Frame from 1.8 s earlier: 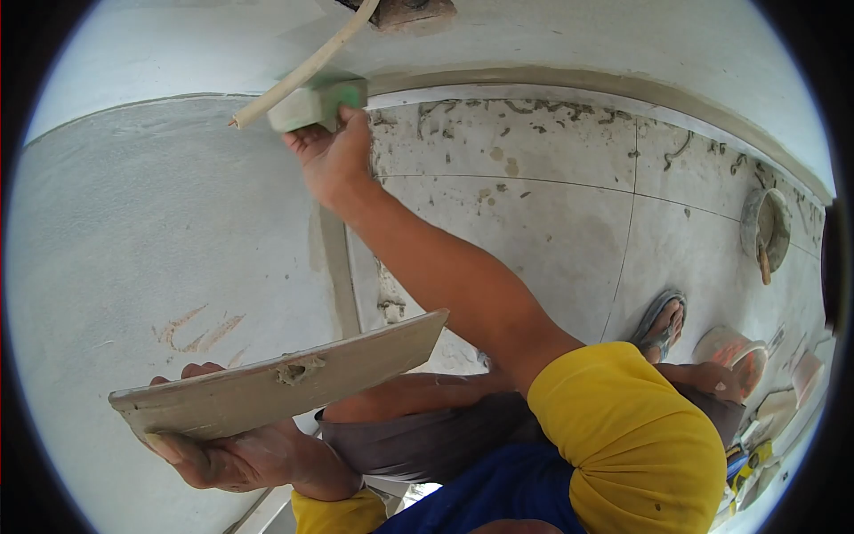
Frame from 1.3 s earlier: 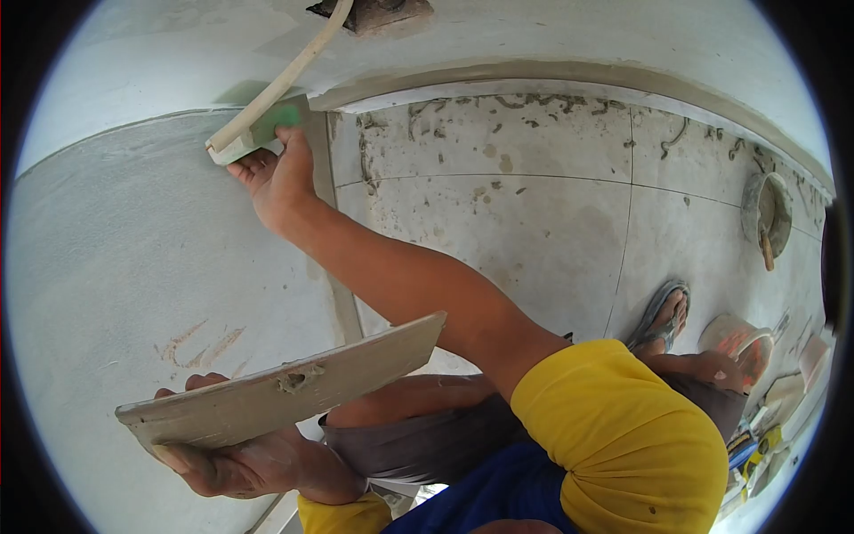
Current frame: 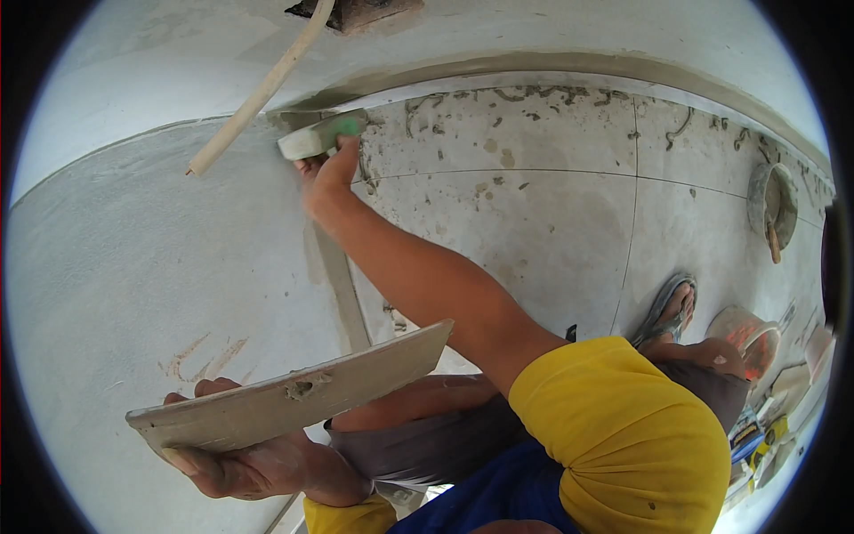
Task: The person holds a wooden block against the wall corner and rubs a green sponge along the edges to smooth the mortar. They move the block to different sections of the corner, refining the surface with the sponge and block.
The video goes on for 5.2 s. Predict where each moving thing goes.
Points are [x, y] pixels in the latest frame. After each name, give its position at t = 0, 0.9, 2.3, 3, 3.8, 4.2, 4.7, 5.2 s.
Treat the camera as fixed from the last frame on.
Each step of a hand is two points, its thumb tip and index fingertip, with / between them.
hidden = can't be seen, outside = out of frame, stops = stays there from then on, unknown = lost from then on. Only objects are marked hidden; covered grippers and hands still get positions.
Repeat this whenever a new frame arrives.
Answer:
green sponge: [323, 135] [550, 164] [482, 221] [496, 189] [563, 228] [561, 233] [553, 239] [515, 199]
flat mortar-coated wooden block (float): [294, 392] [472, 233] [441, 215] [452, 225] [391, 113] [383, 106] [382, 104] [377, 103]
left hand: [198, 463]/[162, 421] [418, 217]/[434, 218] [378, 192]/[402, 180] [384, 191]/[417, 174] [340, 131]/[356, 121] [333, 127]/[349, 116] [328, 127]/[346, 118] [323, 125]/[344, 115]
right hand: [339, 130]/[324, 129] [574, 154]/[546, 151] [503, 248]/[471, 172] [521, 220]/[486, 154] [570, 244]/[564, 194] [567, 250]/[562, 200] [559, 256]/[552, 204] [529, 226]/[516, 169]

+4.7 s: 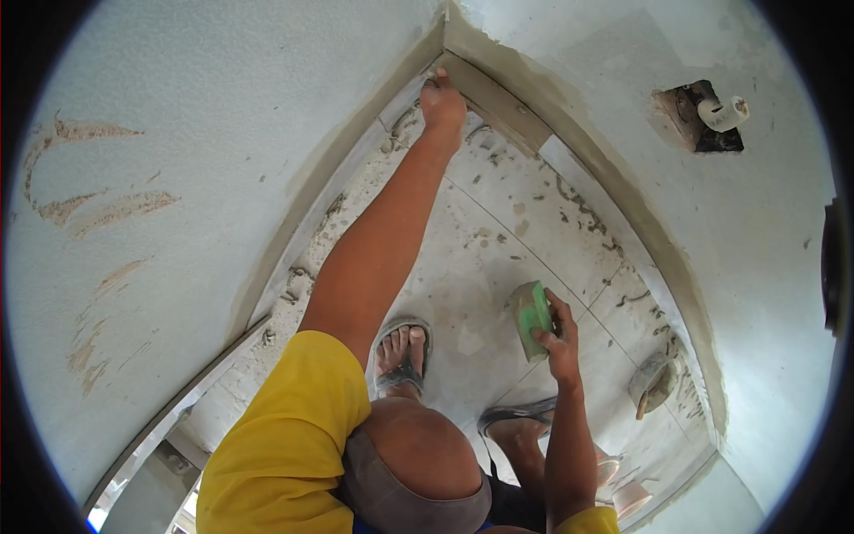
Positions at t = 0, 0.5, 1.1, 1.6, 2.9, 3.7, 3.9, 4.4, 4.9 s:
green sponge: [532, 319] [540, 272] [453, 59] [472, 70] [454, 59] [550, 177] [559, 238] [567, 260] [575, 283]
flat mortar-coated wooden block (float): [494, 103] [496, 99] [463, 91] [460, 81] [452, 83] [490, 97] [494, 100] [506, 110] [490, 226]
left hand: [438, 67]/[448, 77] [441, 62]/[455, 73] [429, 66]/[452, 68] [430, 69]/[455, 70] [428, 70]/[454, 70] [434, 68]/[462, 74] [449, 68]/[465, 76] [468, 80]/[480, 89] [465, 185]/[474, 190]
right hand: [535, 335]/[545, 292] [531, 299]/[565, 254] [476, 86]/[452, 53] [493, 100]/[468, 62] [486, 89]/[464, 54] [564, 207]/[564, 156] [563, 268]/[579, 221] unknown

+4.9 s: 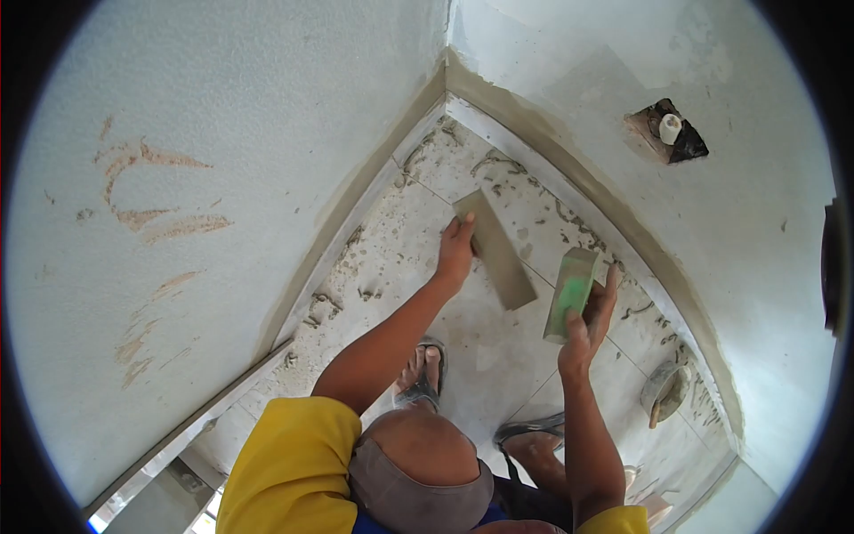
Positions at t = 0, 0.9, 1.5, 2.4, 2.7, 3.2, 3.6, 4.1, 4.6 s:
green sponge: [571, 294] [465, 123] [465, 125] [489, 211] [508, 261] [559, 274] [544, 277] [543, 297] [538, 301]
flat mortar-coated wooden block (float): [495, 250] [262, 452] [316, 448] [368, 344] [463, 280] [485, 195] [494, 157] [493, 142] [493, 139]
left hand: [471, 213]/[479, 218] [228, 487]/[211, 438] [285, 503]/[252, 441] [302, 322]/[323, 297] [447, 226]/[458, 232] [456, 157]/[462, 161] [453, 132]/[462, 137] [448, 118]/[461, 125] [448, 110]/[461, 116]
right hand: [567, 310]/[607, 268] [489, 136]/[468, 117] [484, 138]/[464, 122] [517, 220]/[496, 199] [530, 282]/[524, 215] [558, 297]/[582, 240] [543, 294]/[568, 246] [542, 313]/[565, 270] [536, 318]/[558, 273]

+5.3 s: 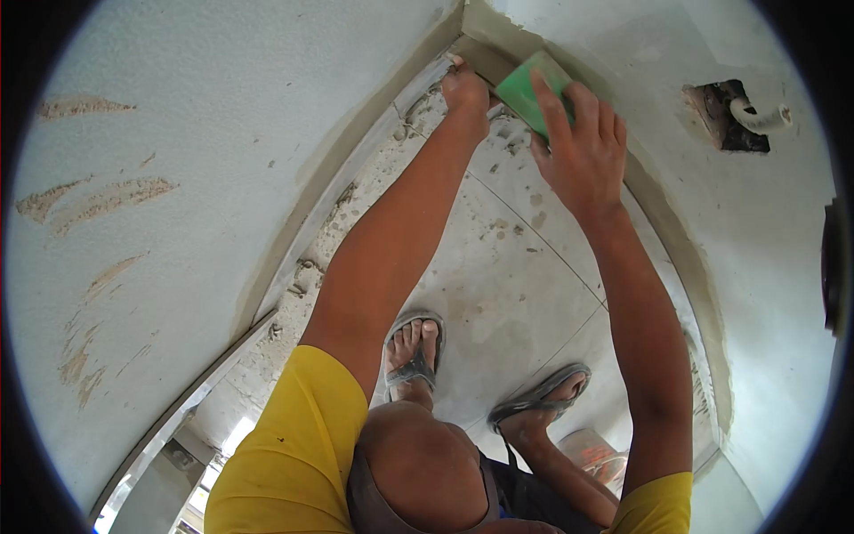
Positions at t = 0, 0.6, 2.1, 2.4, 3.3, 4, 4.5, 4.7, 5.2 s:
green sponge: [535, 92] [541, 101] [492, 73] [471, 76] [499, 22] [503, 35] [502, 27] [475, 63] [501, 73]
flat mortar-coated wooden block (float): [491, 67] [498, 72] [438, 349] [439, 346] stops
left hand: [456, 55]/[475, 62] [476, 65]/[493, 72] [406, 314]/[420, 312] [411, 310]/[424, 312] stops
right hand: [552, 131]/[536, 79] [547, 136]/[544, 74] [516, 99]/[490, 58] [492, 99]/[464, 60] [501, 53]/[491, 3] [508, 66]/[502, 16] [500, 61]/[496, 12] [496, 83]/[482, 38] [516, 104]/[519, 47]

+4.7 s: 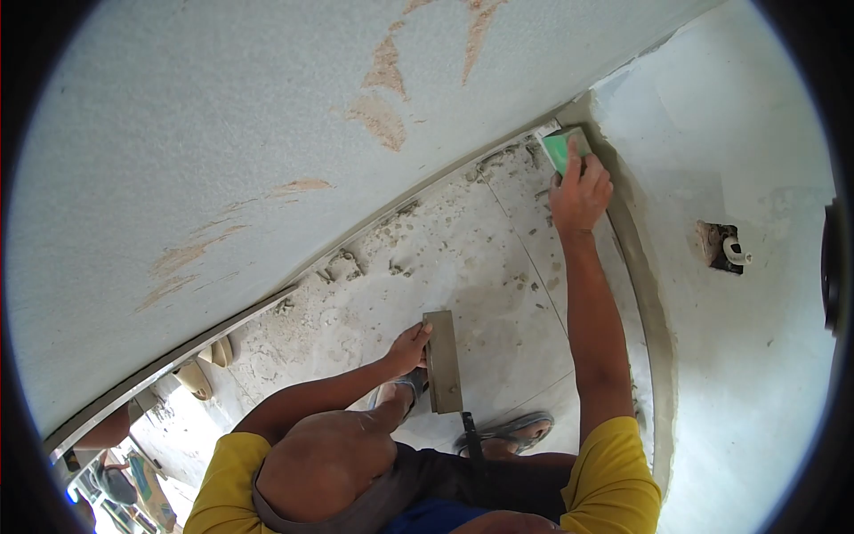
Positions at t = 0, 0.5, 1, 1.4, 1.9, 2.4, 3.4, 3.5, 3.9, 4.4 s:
green sponge: [564, 151] [586, 171] [572, 300] [606, 393] [593, 407] [588, 411] [584, 414] [584, 413] [585, 412] [583, 405]
flat mortar-coated wooden block (float): [443, 362] [444, 359] [467, 330] [549, 239] [556, 183] [561, 174] [565, 170] [567, 173] [585, 209] [561, 279]
left hand: [431, 324]/[436, 331] [430, 322]/[436, 327] [448, 288]/[460, 300] [532, 197]/[539, 207] [539, 149]/[541, 157] [542, 138]/[546, 148] [547, 135]/[552, 143] [550, 138]/[554, 145] [573, 175]/[573, 180] [551, 244]/[550, 247]
right hand: [570, 170]/[580, 138] [583, 194]/[609, 161] [574, 322]/[588, 280] [596, 410]/[626, 379] [582, 421]/[613, 395] [578, 426]/[607, 400] [576, 427]/[605, 403] [576, 427]/[605, 403] [575, 427]/[604, 401] [574, 419]/[604, 392]

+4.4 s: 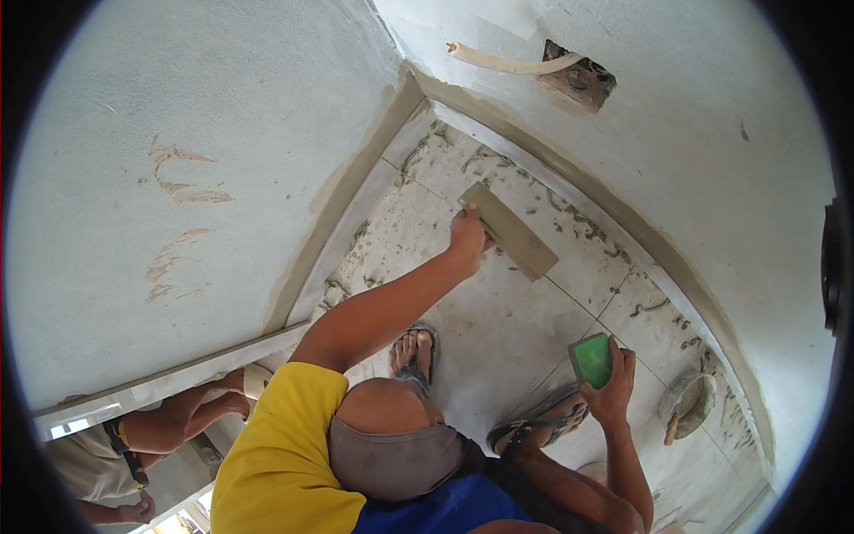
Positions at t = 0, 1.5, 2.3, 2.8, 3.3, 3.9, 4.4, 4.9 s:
green sponge: [591, 360] [603, 203] [547, 155] [523, 146] [503, 140] [473, 123] [464, 116] [592, 196]
flat mortar-coated wooden block (float): [508, 231] [458, 347] [455, 345] stops
left hand: [473, 203]/[484, 207] [443, 320]/[446, 324] [437, 317]/[443, 320] stops
right hand: [587, 380]/[613, 338] [587, 222]/[568, 196] [530, 172]/[505, 146] [504, 160]/[481, 134] [487, 150]/[476, 131] [460, 135]/[454, 122] [452, 130]/[443, 114] [580, 218]/[559, 186]

